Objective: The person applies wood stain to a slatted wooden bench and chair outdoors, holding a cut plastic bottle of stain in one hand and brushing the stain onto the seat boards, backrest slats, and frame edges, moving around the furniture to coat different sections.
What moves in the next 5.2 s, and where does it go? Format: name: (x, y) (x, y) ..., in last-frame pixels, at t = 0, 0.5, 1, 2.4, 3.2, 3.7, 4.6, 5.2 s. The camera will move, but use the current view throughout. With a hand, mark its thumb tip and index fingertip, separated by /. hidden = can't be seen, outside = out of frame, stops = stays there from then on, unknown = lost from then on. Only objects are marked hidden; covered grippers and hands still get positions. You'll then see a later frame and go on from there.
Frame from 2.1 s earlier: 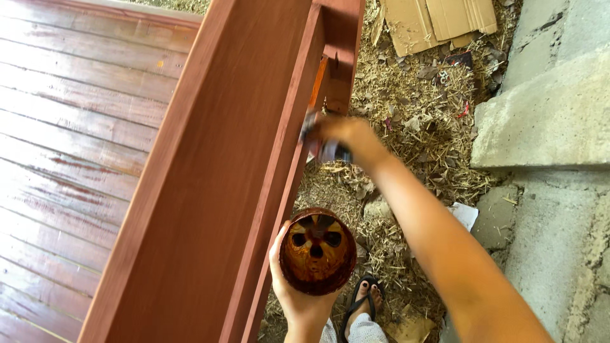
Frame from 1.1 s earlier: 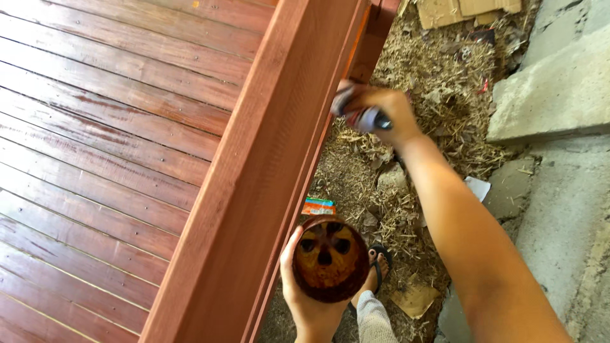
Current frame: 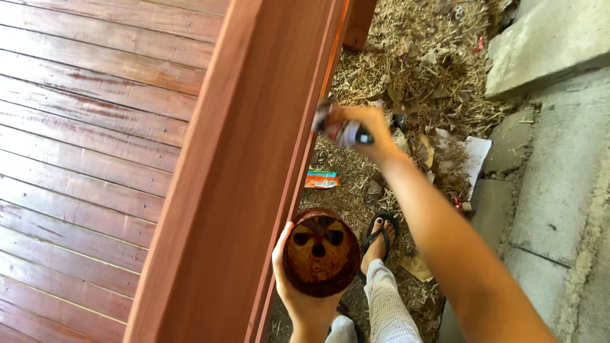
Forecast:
cut plastic bottle of stain: (321, 252) (324, 280) (332, 243) (299, 330) (327, 301) (305, 334) outside outside
paintbrush with cloth-wrapped handle: (343, 130) (332, 154) (328, 170) (323, 187) (329, 114) (312, 226) outside outside
left hand: (354, 268)/(288, 229) (356, 291)/(290, 255) (363, 259)/(292, 231) (332, 335)/(262, 321) (363, 312)/(287, 283) outside/(267, 318) outside outside
right hand: (331, 142)/(325, 129) (325, 165)/(316, 158) (317, 181)/(310, 172) (312, 195)/(306, 193) (325, 114)/(315, 107) (311, 228)/(303, 225) outside outside

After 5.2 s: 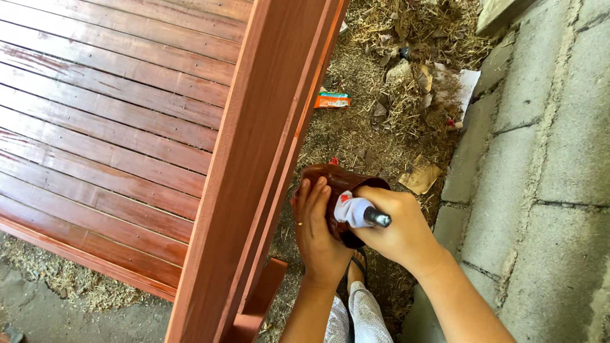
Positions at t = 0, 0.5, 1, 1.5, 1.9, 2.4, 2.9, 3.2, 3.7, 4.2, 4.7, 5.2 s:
cut plastic bottle of stain: (338, 195) (330, 202) (313, 227) (303, 248) (302, 248) (285, 281) (281, 320) (277, 330) (283, 327) outside (298, 287) (308, 283)
paintbrush with cloth-wrapped handle: (356, 212) (416, 196) (363, 161) (321, 168) (323, 151) (311, 183) (304, 220) (306, 219) (308, 221) (287, 281) (286, 284) (286, 289)
left hand: (357, 216)/(324, 188) (356, 214)/(303, 186) (337, 237)/(286, 214) (324, 258)/(276, 235) (325, 257)/(274, 234) (315, 284)/(256, 273) (310, 320)/(248, 316) (309, 330)/(243, 325) (311, 328)/(247, 322) outside/(249, 333) (321, 287)/(258, 284) (333, 283)/(273, 276)
right hand: (354, 225)/(354, 197) (398, 210)/(403, 187) (354, 166)/(362, 152) (312, 168)/(319, 157) (312, 155)/(317, 149) (303, 187)/(307, 181) (294, 220)/(300, 220) (296, 219)/(303, 217) (297, 218)/(306, 214) (285, 294)/(290, 288) (277, 311)/(279, 302) (266, 308)/(264, 297)

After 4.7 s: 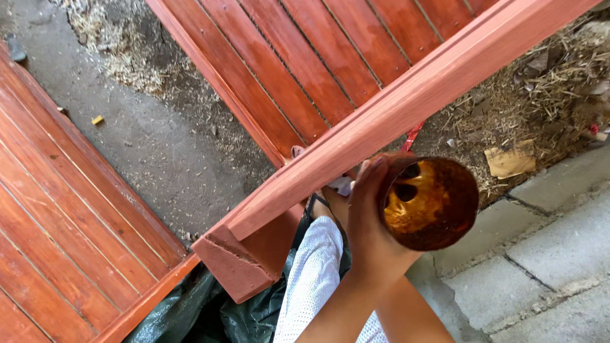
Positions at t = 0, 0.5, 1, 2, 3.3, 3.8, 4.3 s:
cut plastic bottle of stain: (426, 202) (451, 206) (470, 224) (473, 228) (541, 222) (540, 215) (586, 215)
paintbrush with cloth-wrapped handle: (338, 184) (339, 188) (342, 177) (321, 182) (326, 176) (362, 150) (386, 129)
left hand: (444, 217)/(383, 169) (472, 223)/(414, 172) (481, 245)/(431, 183) (484, 252)/(437, 188) (550, 256)/(498, 177) (541, 249)/(499, 167) (582, 253)/(548, 161)
right hand: (315, 202)/(322, 195) (307, 192)/(311, 181) (312, 185)/(315, 170) (325, 185)/(316, 175) (326, 181)/(323, 179) (360, 166)/(356, 160) (380, 136)/(378, 130)

